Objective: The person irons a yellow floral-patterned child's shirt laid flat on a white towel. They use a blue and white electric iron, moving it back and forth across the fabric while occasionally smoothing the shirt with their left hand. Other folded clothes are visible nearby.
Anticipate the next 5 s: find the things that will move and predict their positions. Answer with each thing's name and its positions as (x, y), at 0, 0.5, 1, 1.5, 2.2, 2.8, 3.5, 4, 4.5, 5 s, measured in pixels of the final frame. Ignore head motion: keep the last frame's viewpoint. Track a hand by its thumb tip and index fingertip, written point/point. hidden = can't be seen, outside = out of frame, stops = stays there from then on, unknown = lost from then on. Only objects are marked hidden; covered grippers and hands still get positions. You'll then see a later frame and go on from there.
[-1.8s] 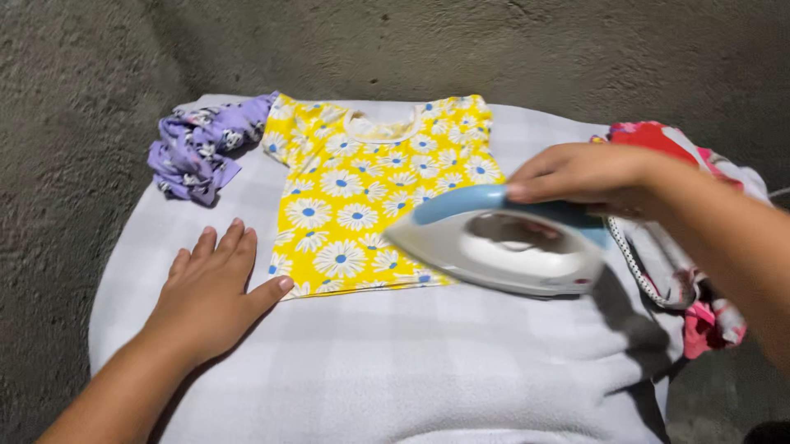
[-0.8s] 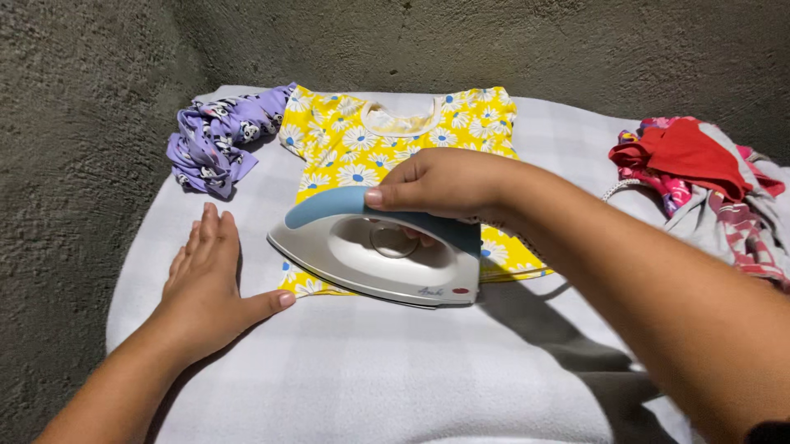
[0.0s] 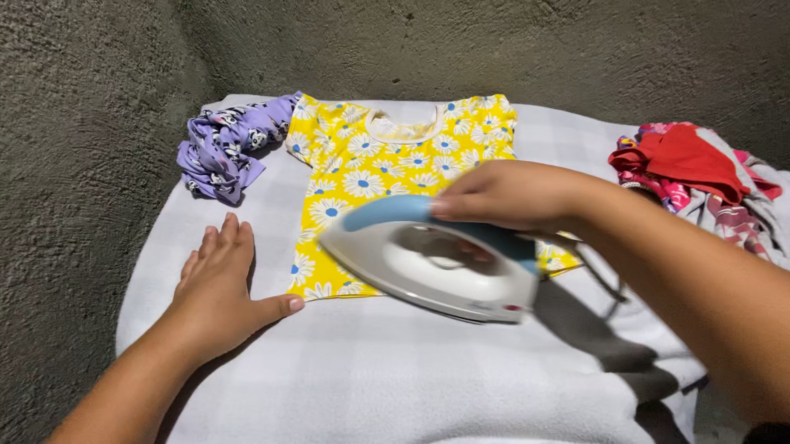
blue and white electric iron: (437, 257) (434, 207) (394, 179) (404, 171) (461, 178) (504, 173) (545, 187) (580, 201) (727, 118) (702, 97)
left hand: (298, 306)/(242, 218) (302, 150)/(291, 143) (306, 154)/(281, 130) (346, 188)/(333, 161) (361, 192)/(327, 162) (373, 192)/(329, 157) (439, 213)/(401, 171) stops
right hand: (430, 213)/(448, 240) (456, 191)/(442, 180) (405, 155)/(395, 126) (403, 135)/(403, 103) (469, 146)/(471, 124) (510, 139)/(515, 131) (553, 160)/(557, 147) (563, 152)/(607, 149) (679, 160)/(741, 127) (675, 164)/(741, 153)

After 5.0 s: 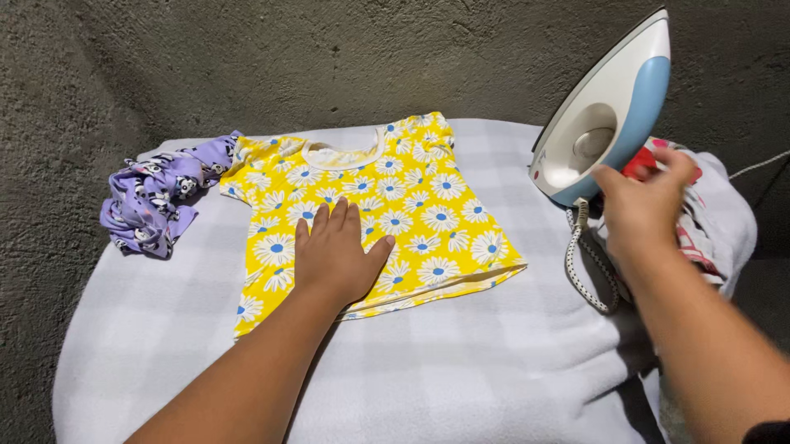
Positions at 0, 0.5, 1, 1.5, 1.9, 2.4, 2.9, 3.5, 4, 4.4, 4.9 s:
blue and white electric iron: (605, 121) (605, 121) (602, 122) (593, 121) (589, 119) (599, 124) (599, 124) (599, 124) (599, 124) (577, 116) (480, 175)
right hand: (597, 168)/(650, 151) (581, 130)/(624, 117) (592, 159)/(612, 151) (571, 165)/(585, 152) (571, 174)/(589, 159) (478, 166)/(472, 158) (454, 157)/(450, 143) (449, 175)/(459, 162) (590, 169)/(628, 167) (570, 137)/(585, 116) (469, 134)/(488, 154)

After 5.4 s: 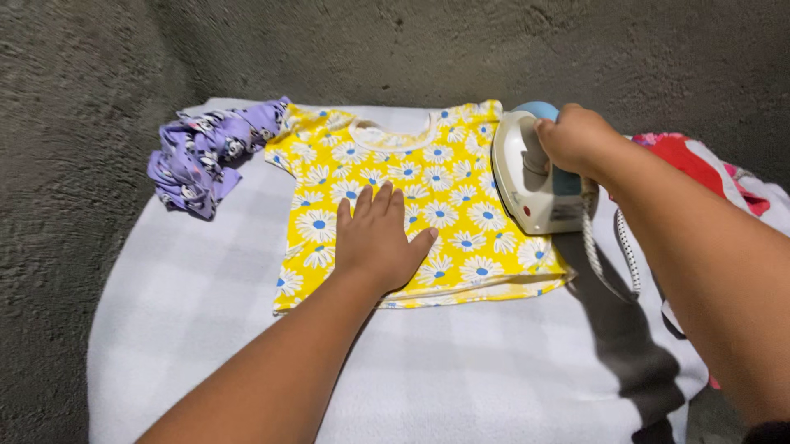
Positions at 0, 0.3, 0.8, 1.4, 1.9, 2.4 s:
blue and white electric iron: (538, 170) (553, 193) (549, 167) (489, 165) (504, 161) (526, 169)
left hand: (431, 233)/(393, 190) (430, 232)/(392, 190) (398, 229)/(369, 191) (371, 231)/(340, 188) stops
right hand: (537, 126)/(556, 141) (551, 149)/(568, 167) (560, 129)/(555, 136) (494, 133)/(487, 124) (510, 125)/(507, 122) (532, 130)/(536, 125)

